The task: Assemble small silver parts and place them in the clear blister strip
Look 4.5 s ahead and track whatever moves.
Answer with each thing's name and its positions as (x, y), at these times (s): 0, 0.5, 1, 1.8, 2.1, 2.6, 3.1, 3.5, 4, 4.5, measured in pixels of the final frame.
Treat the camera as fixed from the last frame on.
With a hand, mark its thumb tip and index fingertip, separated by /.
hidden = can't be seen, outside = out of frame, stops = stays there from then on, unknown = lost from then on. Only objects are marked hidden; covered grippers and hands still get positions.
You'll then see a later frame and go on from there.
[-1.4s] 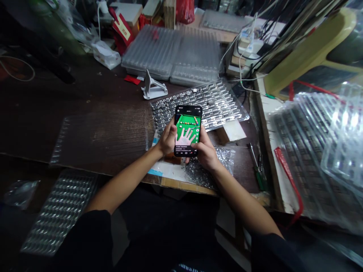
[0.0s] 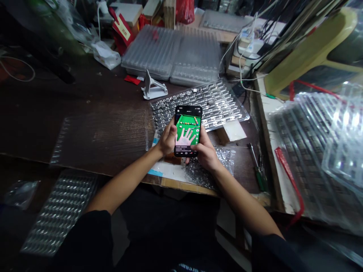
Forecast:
right hand: (189, 147)/(189, 120) (187, 150)/(190, 119) (190, 148)/(189, 119) (188, 142)/(188, 120) (188, 143)/(188, 120) (189, 144)/(189, 119) (189, 144)/(189, 119) (187, 147)/(187, 121) (185, 151)/(188, 120) (182, 153)/(187, 119)

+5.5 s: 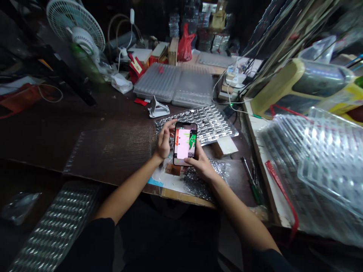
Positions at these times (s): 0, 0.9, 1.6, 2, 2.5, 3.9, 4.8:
black smartphone: (185, 144) (186, 143) (189, 144) (187, 146) (183, 149) (115, 110) (116, 112)
left hand: (167, 129)/(177, 121) (186, 142)/(195, 136) (182, 150)/(193, 139) (184, 150)/(180, 129) (188, 144)/(177, 136) (123, 119)/(112, 108) unknown
right hand: (182, 159)/(188, 133) (183, 162)/(186, 133) (186, 161)/(188, 133) (196, 141)/(181, 141) (190, 143)/(176, 141) (178, 156)/(172, 151) (196, 158)/(190, 158)

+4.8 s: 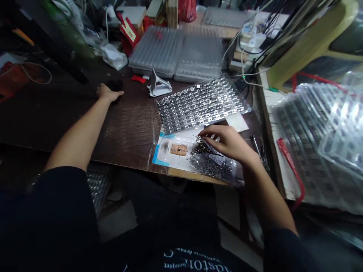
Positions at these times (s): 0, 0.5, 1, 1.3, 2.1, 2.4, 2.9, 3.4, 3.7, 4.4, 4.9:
small silver clasp: hidden hidden hidden (165, 134) (176, 148) (175, 150) (169, 144) (172, 147) (181, 149) (170, 146) (145, 141)
right hand: (203, 137)/(197, 137) (202, 148)/(196, 149) (202, 154)/(201, 156) (200, 152)/(200, 153) (200, 139)/(194, 139) (192, 139)/(186, 141) (184, 147)/(178, 148) (186, 156)/(184, 154) (190, 156)/(189, 157) (183, 148)/(178, 150) (183, 147)/(177, 143)

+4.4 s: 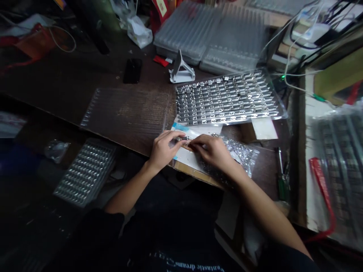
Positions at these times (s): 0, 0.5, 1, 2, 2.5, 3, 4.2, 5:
small silver clasp: (184, 138) (158, 128) (155, 130) (131, 127) stops
small silver clasp: hidden hidden hidden (187, 121) (186, 139) (190, 145) (184, 139) (195, 143)
left hand: (186, 140)/(185, 134) (157, 129)/(158, 127) (151, 130)/(152, 129) (191, 121)/(191, 121) (188, 141)/(188, 137) (190, 145)/(192, 142) (188, 140)/(189, 137) (197, 145)/(197, 143)
right hand: (196, 144)/(190, 144) (197, 143)/(190, 136) (208, 146)/(203, 143) (210, 147)/(205, 149) (208, 140)/(200, 140) (203, 142)/(197, 141) (201, 142)/(198, 140) (209, 137)/(205, 136)

